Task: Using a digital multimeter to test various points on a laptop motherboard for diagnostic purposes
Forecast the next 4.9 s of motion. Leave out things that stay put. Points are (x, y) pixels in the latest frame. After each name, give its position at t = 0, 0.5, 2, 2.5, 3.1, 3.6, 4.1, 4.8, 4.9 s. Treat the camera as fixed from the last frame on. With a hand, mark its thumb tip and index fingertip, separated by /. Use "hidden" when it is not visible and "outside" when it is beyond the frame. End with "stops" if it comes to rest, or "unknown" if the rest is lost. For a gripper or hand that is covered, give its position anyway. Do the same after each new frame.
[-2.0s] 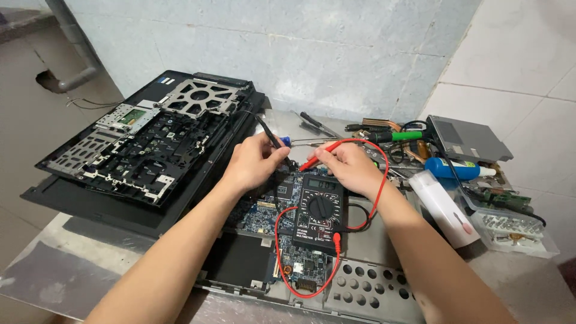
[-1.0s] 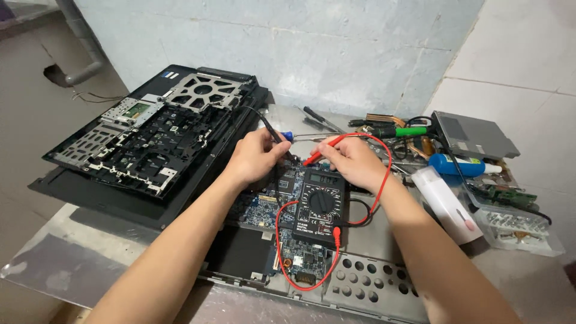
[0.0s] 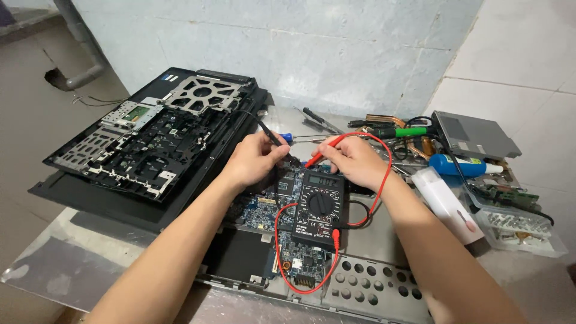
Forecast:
right hand: (323, 147)/(315, 156) (329, 133)/(320, 141) (314, 152)/(306, 166) (313, 151)/(306, 165) (313, 151)/(306, 165) (312, 151)/(305, 166) (320, 142)/(311, 157) (314, 150)/(308, 161) (314, 149)/(308, 161)

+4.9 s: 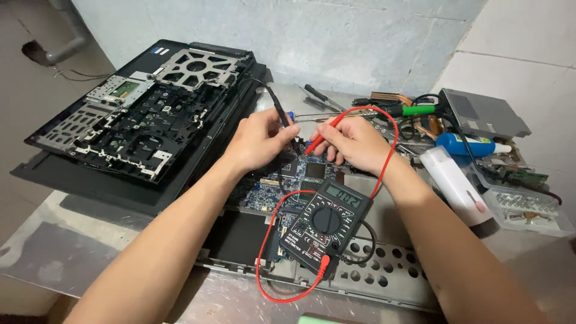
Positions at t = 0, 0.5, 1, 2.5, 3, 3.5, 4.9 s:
red multimeter probe: (323, 135) (329, 129) (327, 132) (325, 133) (307, 152) (294, 166) (296, 162)
black multimeter probe: (284, 120) (283, 117) (283, 117) (283, 119) (287, 133) (269, 140) (270, 143)
left hand: (295, 129)/(292, 132) (295, 128)/(291, 130) (297, 125)/(293, 126) (297, 127)/(293, 127) (294, 145)/(287, 160) (279, 152)/(275, 164) (282, 151)/(279, 162)
right hand: (319, 127)/(312, 140) (324, 122)/(317, 135) (324, 120)/(316, 137) (321, 123)/(314, 136) (308, 155)/(292, 156) (293, 169)/(281, 173) (295, 167)/(283, 171)

